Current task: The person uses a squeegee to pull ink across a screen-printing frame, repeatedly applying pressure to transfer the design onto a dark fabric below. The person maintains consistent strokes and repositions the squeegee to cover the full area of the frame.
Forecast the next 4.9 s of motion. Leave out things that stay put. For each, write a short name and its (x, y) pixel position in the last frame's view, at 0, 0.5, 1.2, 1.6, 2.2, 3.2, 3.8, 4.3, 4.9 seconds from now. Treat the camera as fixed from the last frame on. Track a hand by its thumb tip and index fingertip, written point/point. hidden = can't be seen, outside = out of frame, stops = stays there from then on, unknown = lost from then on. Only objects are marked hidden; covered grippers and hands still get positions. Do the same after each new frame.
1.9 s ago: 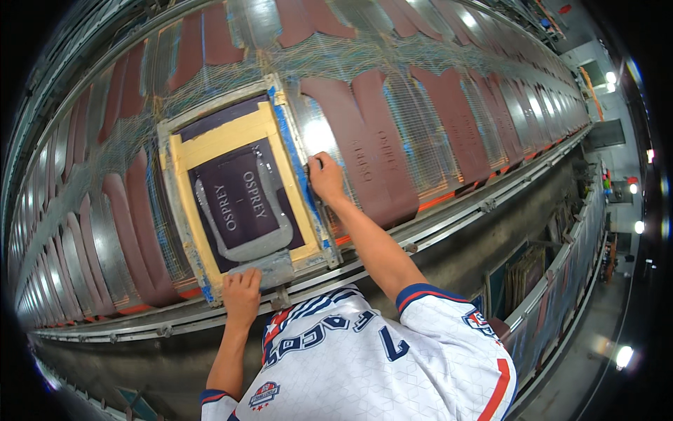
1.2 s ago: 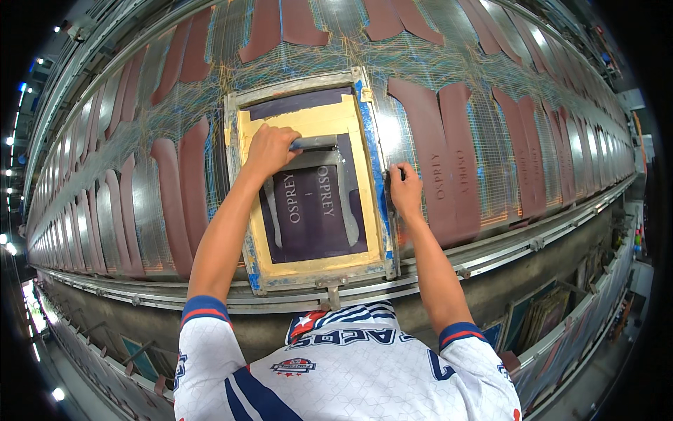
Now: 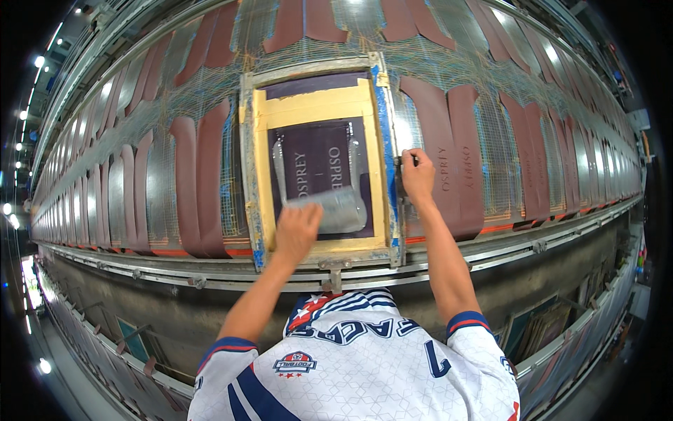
screen-printing frame with yellow tape: (320, 163) (317, 162) (313, 163) (309, 165) (311, 166) (286, 161) (291, 165) (283, 163) (278, 165)
gray ink-covered squeegee: (324, 204) (319, 223) (308, 194) (311, 142) (311, 181) (286, 225) (246, 197) (282, 166) (287, 189)
left hand: (313, 220)/(318, 205) (303, 243)/(308, 223) (291, 213)/(300, 195) (303, 150)/(302, 139) (299, 189)/(301, 176) (272, 241)/(276, 225) (251, 210)/(240, 215) (263, 176)/(269, 162) (267, 199)/(272, 183)
right hand: (406, 151)/(408, 155) (390, 154)/(391, 154) (384, 156)/(386, 159) (388, 157)/(390, 161) (390, 155)/(392, 159) (356, 154)/(358, 155) (356, 153)/(359, 156) (351, 153)/(358, 151) (311, 195)/(307, 182)

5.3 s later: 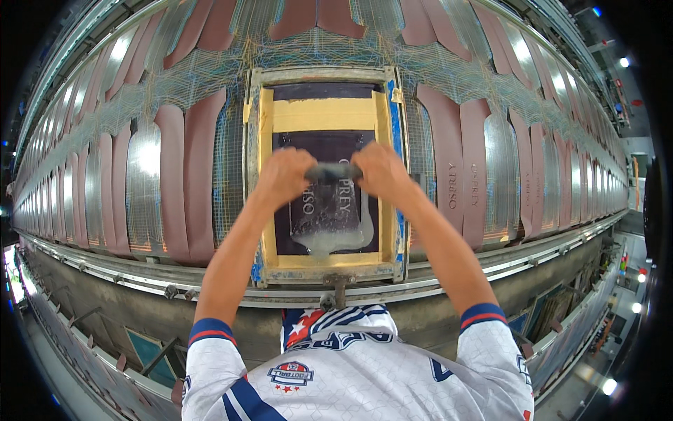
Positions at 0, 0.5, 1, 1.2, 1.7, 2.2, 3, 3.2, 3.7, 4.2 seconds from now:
screen-printing frame with yellow tape: (325, 176) (325, 176) (326, 180) (286, 167) (203, 177) (195, 182) (195, 182) (195, 182) (195, 182) (206, 182)
gray ink-covered squeegee: (333, 172) (339, 238) (335, 246) (291, 243) (196, 270) (190, 174) (195, 226) (194, 150) (198, 237) (191, 240)
left hand: (308, 181)/(312, 170) (311, 245)/(319, 228) (308, 257)/(312, 241) (265, 256)/(267, 239) (180, 277)/(182, 267) (172, 185)/(173, 174) (181, 230)/(181, 219) (181, 164)/(179, 155) (185, 241)/(183, 230) (176, 250)/(175, 237)
right hand: (361, 182)/(358, 171) (363, 239)/(359, 224) (420, 164)/(421, 171) (383, 164)/(384, 167) (262, 165)/(268, 172) (216, 162)/(226, 151) (215, 232)/(210, 217) (211, 161)/(212, 150) (209, 236)/(211, 221) (263, 161)/(275, 167)

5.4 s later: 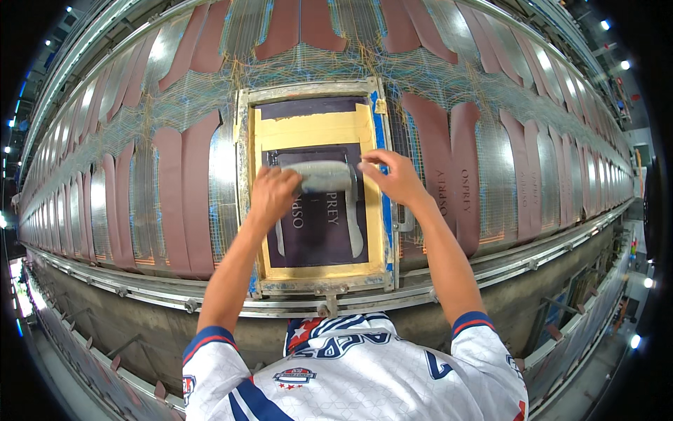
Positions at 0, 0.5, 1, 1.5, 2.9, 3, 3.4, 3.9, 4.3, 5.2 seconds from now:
screen-printing frame with yellow tape: (313, 187) (313, 187) (313, 187) (313, 187) (313, 187) (313, 187) (313, 187) (313, 187) (313, 187) (150, 195)
gray ink-covered squeegee: (319, 180) (325, 185) (324, 152) (328, 248) (201, 213) (202, 186) (200, 163) (203, 199) (207, 194) (149, 245)
left hand: (295, 193)/(300, 182) (301, 195)/(305, 184) (306, 162)/(301, 156) (303, 260)/(309, 247) (185, 223)/(189, 216) (184, 198)/(188, 188) (189, 173)/(189, 163) (189, 204)/(187, 201) (196, 201)/(193, 194) (142, 255)/(139, 243)
right hand: (365, 170)/(370, 161) (349, 194)/(344, 183) (346, 164)/(345, 153) (352, 246)/(359, 224) (250, 176)/(261, 172) (219, 178)/(231, 167) (216, 173)/(215, 160) (221, 207)/(216, 195) (223, 202)/(221, 188) (196, 189)/(203, 188)

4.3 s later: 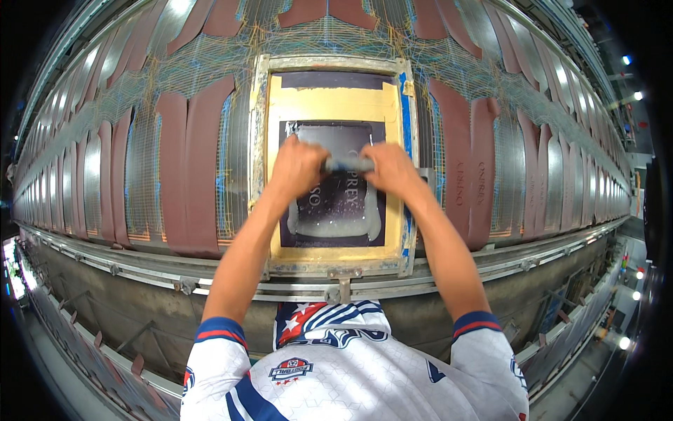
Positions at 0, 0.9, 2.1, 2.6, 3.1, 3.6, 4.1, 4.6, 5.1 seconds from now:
screen-printing frame with yellow tape: (332, 166) (243, 159) (184, 172) (184, 172) (184, 172) (201, 172) (118, 179) (121, 180) (115, 179)
gray ink-covered squeegee: (345, 164) (239, 229) (190, 136) (194, 183) (198, 230) (196, 236) (119, 228) (118, 205) (117, 162)
left hand: (326, 172)/(324, 163) (221, 242)/(222, 227) (178, 146)/(178, 138) (179, 191)/(178, 184) (185, 236)/(184, 223) (181, 245)/(180, 229) (113, 239)/(110, 228) (110, 215)/(111, 207) (111, 173)/(111, 163)
right hand: (365, 175)/(365, 160) (334, 156)/(338, 157) (205, 144)/(206, 132) (211, 191)/(207, 177) (213, 237)/(208, 222) (269, 151)/(279, 159) (151, 167)/(159, 169) (149, 167)/(159, 166) (124, 168)/(123, 159)

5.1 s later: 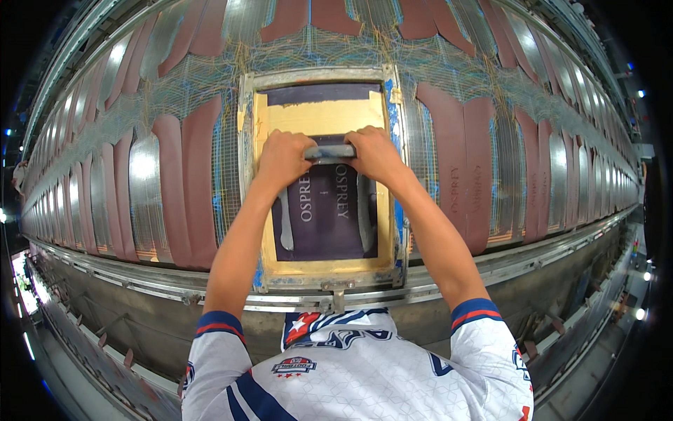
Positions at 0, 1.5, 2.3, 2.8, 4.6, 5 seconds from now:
screen-printing frame with yellow tape: (322, 177) (325, 179) (232, 184) (216, 186) (231, 174) (229, 174)
gray ink-covered squeegee: (329, 153) (337, 248) (236, 275) (213, 170) (225, 241) (227, 248)
left hand: (309, 167)/(313, 153) (308, 260)/(315, 245) (218, 288)/(222, 273) (204, 180)/(203, 170) (214, 247)/(211, 237) (212, 261)/(211, 249)
right hand: (348, 163)/(349, 151) (419, 166)/(423, 170) (305, 173)/(312, 176) (222, 175)/(228, 159) (304, 163)/(315, 165) (303, 168)/(311, 169)

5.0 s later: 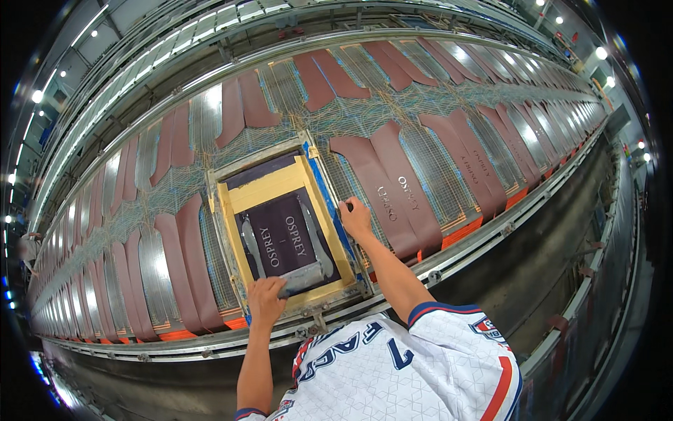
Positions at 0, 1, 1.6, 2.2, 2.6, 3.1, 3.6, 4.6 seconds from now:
screen-printing frame with yellow tape: (282, 226) (290, 230) (228, 250) (197, 259) (197, 262) (198, 263) (200, 264) (184, 263)
gray ink-covered squeegee: (298, 279) (296, 244) (242, 297) (197, 308) (217, 298) (180, 279) (176, 286) (177, 239)
left hand: (284, 296)/(284, 283) (285, 257)/(287, 248) (236, 310)/(234, 303) (187, 314)/(191, 305) (207, 288)/(219, 289) (178, 300)/(173, 292) (185, 303)/(181, 305) (173, 247)/(171, 237)
right hand: (340, 203)/(345, 205) (353, 200)/(357, 201) (281, 221)/(287, 223) (240, 236)/(247, 236) (238, 239)/(246, 242) (236, 236)/(246, 236) (238, 236)/(249, 237) (182, 236)/(190, 223)

